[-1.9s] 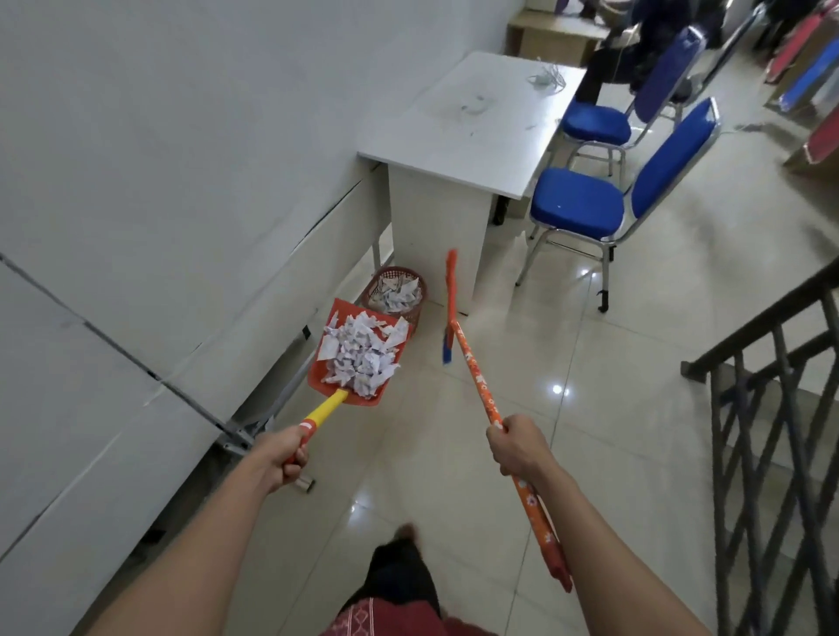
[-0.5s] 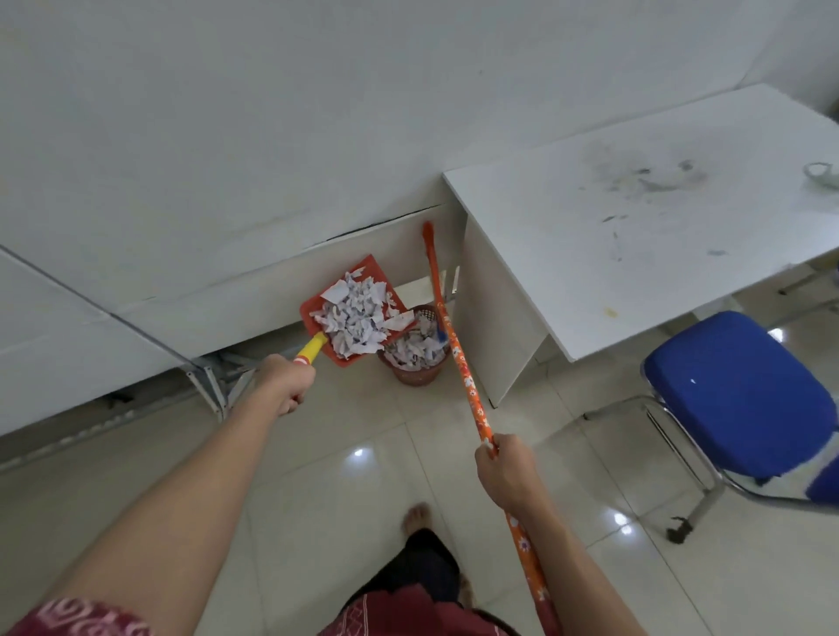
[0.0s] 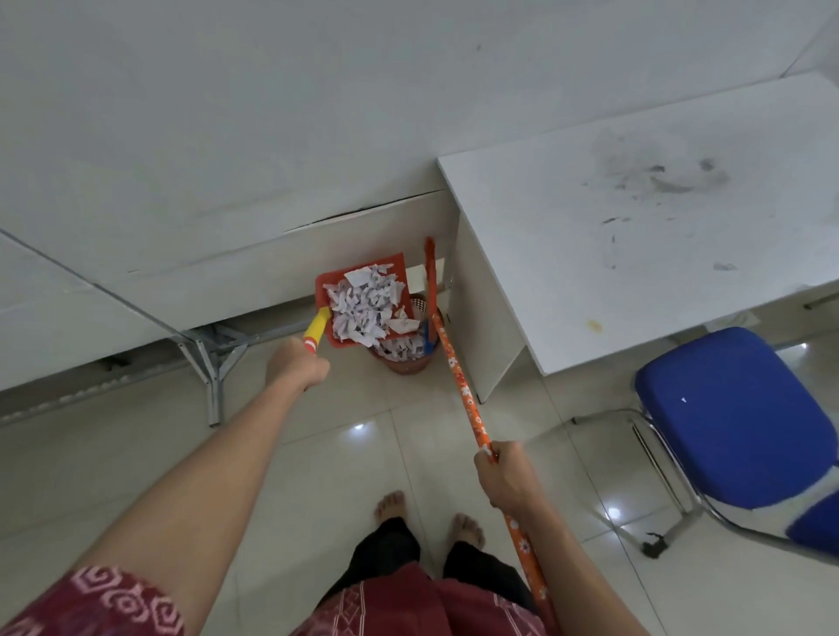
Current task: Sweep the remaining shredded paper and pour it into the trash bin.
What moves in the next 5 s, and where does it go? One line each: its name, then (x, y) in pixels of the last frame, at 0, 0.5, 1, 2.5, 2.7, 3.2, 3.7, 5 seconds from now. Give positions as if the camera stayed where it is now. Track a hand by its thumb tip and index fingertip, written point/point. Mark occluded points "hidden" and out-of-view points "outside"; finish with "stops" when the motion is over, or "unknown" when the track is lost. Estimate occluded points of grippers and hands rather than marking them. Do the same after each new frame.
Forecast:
red dustpan with yellow handle: (361, 304) (367, 306) (385, 298) (389, 299) (394, 292) (392, 300) (389, 299) (392, 307)
broom with orange floral handle: (461, 382) (470, 389) (479, 394) (473, 403) (479, 402) (483, 405) (489, 410) (484, 414)
pile of shredded white paper: (367, 306) (374, 312) (392, 310) (400, 315) (406, 312) (412, 332) (423, 346) (418, 355)
left hand: (310, 369)/(306, 365) (333, 373)/(324, 361) (352, 367)/(340, 349) (368, 375)/(365, 367) (378, 373)/(376, 365) (382, 378)/(374, 370) (382, 377)/(370, 369) (394, 391)/(375, 377)
right hand: (484, 459)/(485, 476) (493, 463)/(497, 482) (500, 468)/(503, 486) (491, 471)/(491, 488) (496, 473)/(499, 490) (499, 471)/(503, 490) (506, 477)/(508, 492) (497, 470)/(501, 494)

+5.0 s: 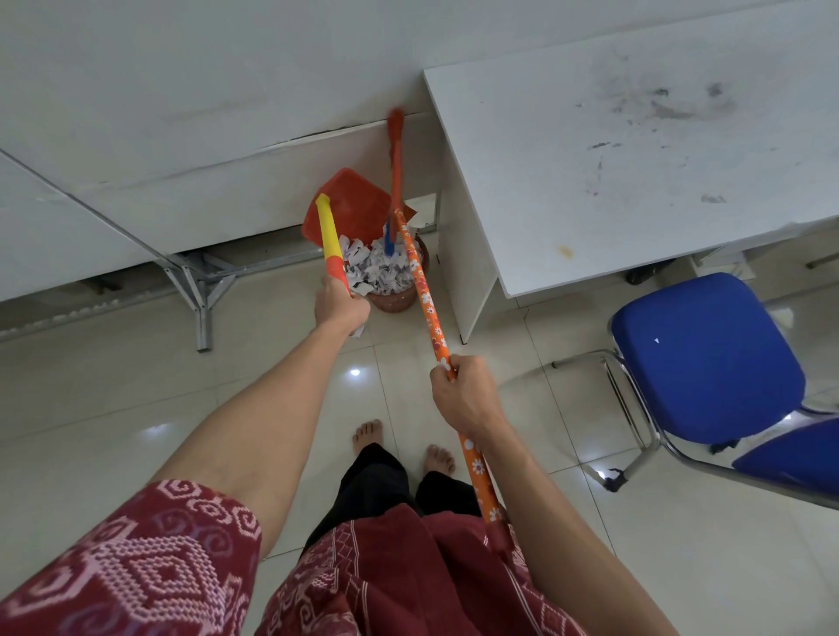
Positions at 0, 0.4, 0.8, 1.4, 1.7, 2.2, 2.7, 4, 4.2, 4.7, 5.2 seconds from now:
red dustpan with yellow handle: (353, 214) (348, 218) (357, 213) (358, 209) (346, 201) (347, 189) (312, 188) (199, 375) (219, 384) (219, 395) (229, 396)
broom with orange floral handle: (431, 316) (427, 321) (430, 315) (431, 309) (429, 307) (435, 303) (414, 302) (297, 359) (310, 363) (274, 418) (258, 392)
left hand: (352, 300)/(336, 286) (355, 304)/(334, 289) (364, 309)/(339, 285) (358, 304)/(334, 280) (348, 305)/(323, 282) (353, 302)/(326, 276) (311, 298)/(295, 284) (186, 415)/(184, 422) (191, 433)/(193, 423) (178, 424)/(179, 417) (178, 437)/(188, 428)
right hand: (440, 370)/(441, 390) (434, 372)/(429, 388) (433, 363)/(429, 374) (434, 358)/(432, 365) (434, 357)/(432, 369) (439, 359)/(435, 373) (423, 359)/(422, 371) (310, 398)/(318, 389) (320, 396)/(328, 390) (294, 450)/(304, 453) (273, 422)/(276, 422)

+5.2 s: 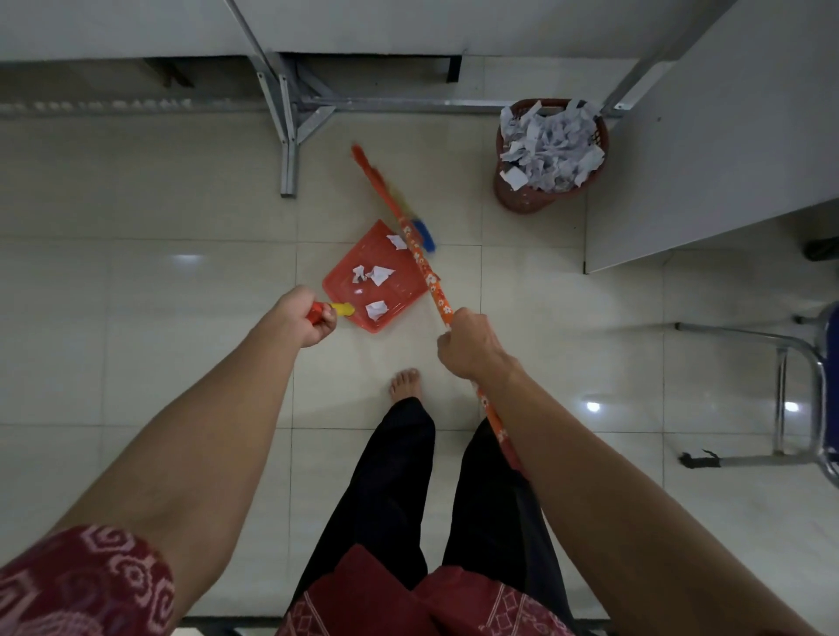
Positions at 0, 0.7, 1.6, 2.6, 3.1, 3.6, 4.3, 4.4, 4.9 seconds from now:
red dustpan with yellow handle: (375, 278) (351, 240) outside outside outside outside (647, 30) (548, 64) (305, 108)
broom with orange floral handle: (437, 291) (469, 288) outside outside outside outside outside outside outside
left hand: (312, 313)/(322, 304) (306, 279)/(307, 275) (528, 75)/(529, 92) (808, 141)/(767, 119) (776, 186)/(756, 120) (793, 139)/(777, 75) outside outside outside
right hand: (451, 335)/(454, 335) (484, 350)/(479, 372) outside outside outside outside outside outside outside

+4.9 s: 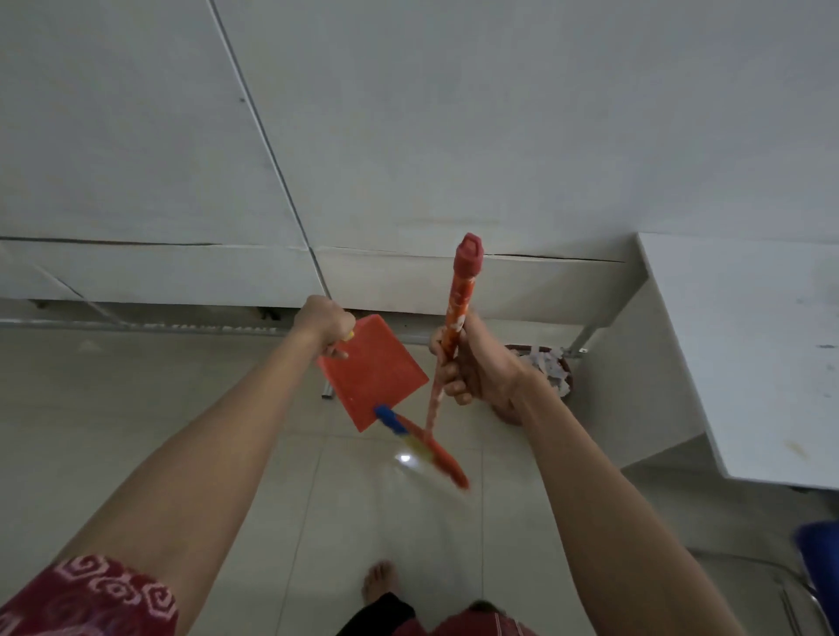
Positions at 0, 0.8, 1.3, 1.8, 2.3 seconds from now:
red dustpan with yellow handle: (371, 368) (400, 322) (403, 313) (396, 311) (389, 311)
broom with orange floral handle: (446, 351) (424, 282) (415, 268) (407, 262) (404, 264)
left hand: (340, 329)/(346, 329) (390, 291)/(388, 287) (415, 269)/(404, 274) (402, 257)/(397, 264) (400, 255)/(394, 261)
right hand: (458, 292)/(448, 357) (416, 280)/(419, 287) (411, 254)/(413, 255) (399, 245)/(404, 244) (393, 245)/(401, 248)

